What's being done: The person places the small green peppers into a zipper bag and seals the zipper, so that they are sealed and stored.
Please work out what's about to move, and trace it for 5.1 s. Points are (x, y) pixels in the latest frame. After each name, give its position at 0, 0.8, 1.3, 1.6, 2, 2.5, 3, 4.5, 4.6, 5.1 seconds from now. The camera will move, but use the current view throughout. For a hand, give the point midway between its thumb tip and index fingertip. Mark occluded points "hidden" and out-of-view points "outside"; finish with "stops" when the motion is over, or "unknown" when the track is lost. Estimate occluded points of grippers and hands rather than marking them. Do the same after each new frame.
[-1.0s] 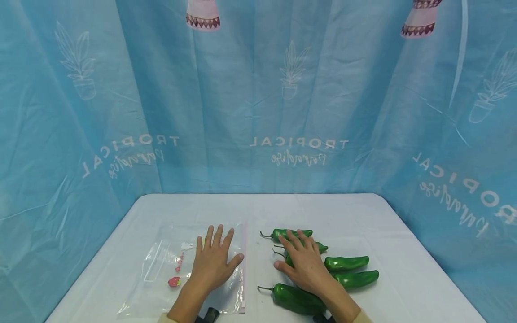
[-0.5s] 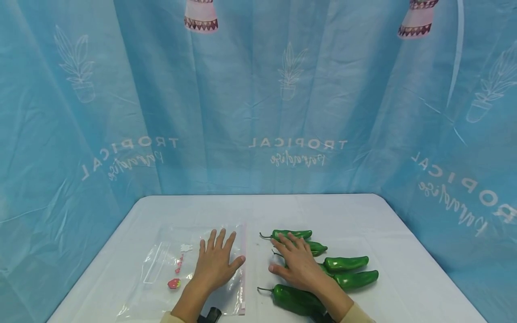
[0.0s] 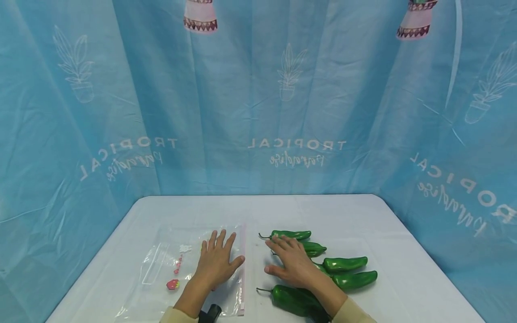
right hand: (260, 253) (253, 258) (251, 258) (249, 258) (248, 257) (247, 258) (244, 260) (238, 257) stops

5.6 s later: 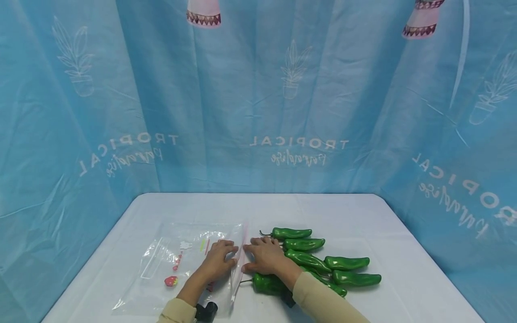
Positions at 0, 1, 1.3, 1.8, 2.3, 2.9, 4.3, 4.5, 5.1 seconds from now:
left hand: (232, 253) (234, 256) (234, 256) (232, 255) (231, 252) (229, 247) (224, 241) (222, 241) (218, 238)

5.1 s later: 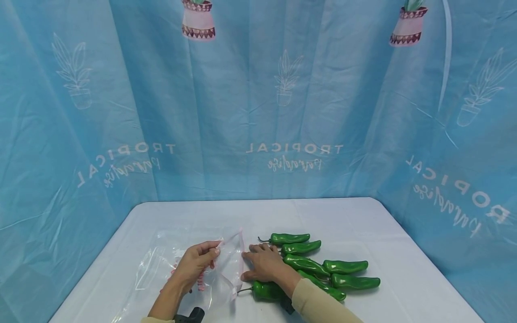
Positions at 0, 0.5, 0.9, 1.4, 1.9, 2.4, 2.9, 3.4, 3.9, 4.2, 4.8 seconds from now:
left hand: (216, 245) (214, 244) (212, 244) (211, 244) (214, 243) (214, 242) (212, 241) (208, 238) (203, 237) stops

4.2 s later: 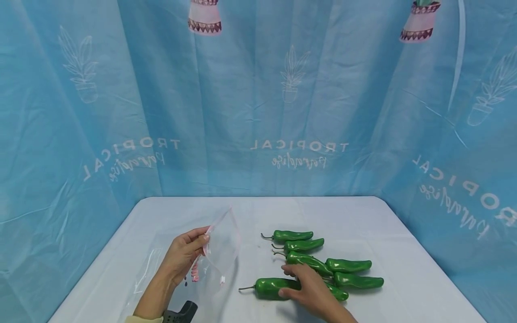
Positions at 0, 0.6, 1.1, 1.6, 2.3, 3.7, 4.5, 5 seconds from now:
green pepper: (279, 289) (280, 293) (279, 297) (279, 297) (280, 276) (265, 244) (254, 241) (250, 242)
right hand: (274, 278) (277, 289) (279, 296) (279, 296) (280, 274) (264, 241) (252, 237) (246, 237)

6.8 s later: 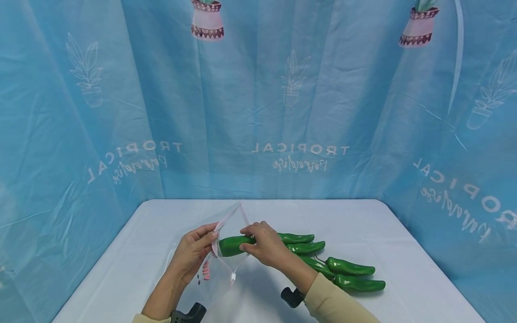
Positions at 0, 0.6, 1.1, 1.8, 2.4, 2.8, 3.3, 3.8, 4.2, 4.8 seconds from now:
green pepper: (235, 246) (220, 253) (213, 258) stops
right hand: (235, 239) (244, 238) (263, 244) (292, 261) (308, 274) (315, 282) (320, 288) (322, 291) stops

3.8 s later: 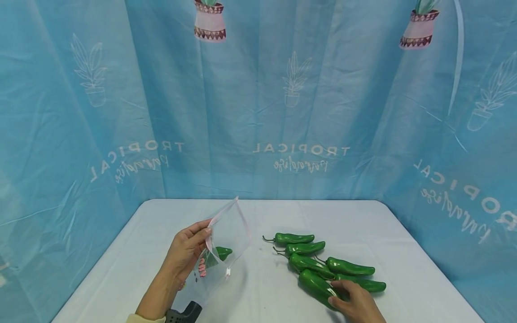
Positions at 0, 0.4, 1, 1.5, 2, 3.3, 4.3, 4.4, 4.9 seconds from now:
green pepper: (322, 290) (322, 290) (322, 291) (319, 286) (311, 272) (273, 244) (260, 232) (259, 232) (254, 232)
right hand: (322, 291) (322, 292) (325, 292) (323, 289) (315, 275) (278, 244) (263, 229) (262, 229) (255, 228)

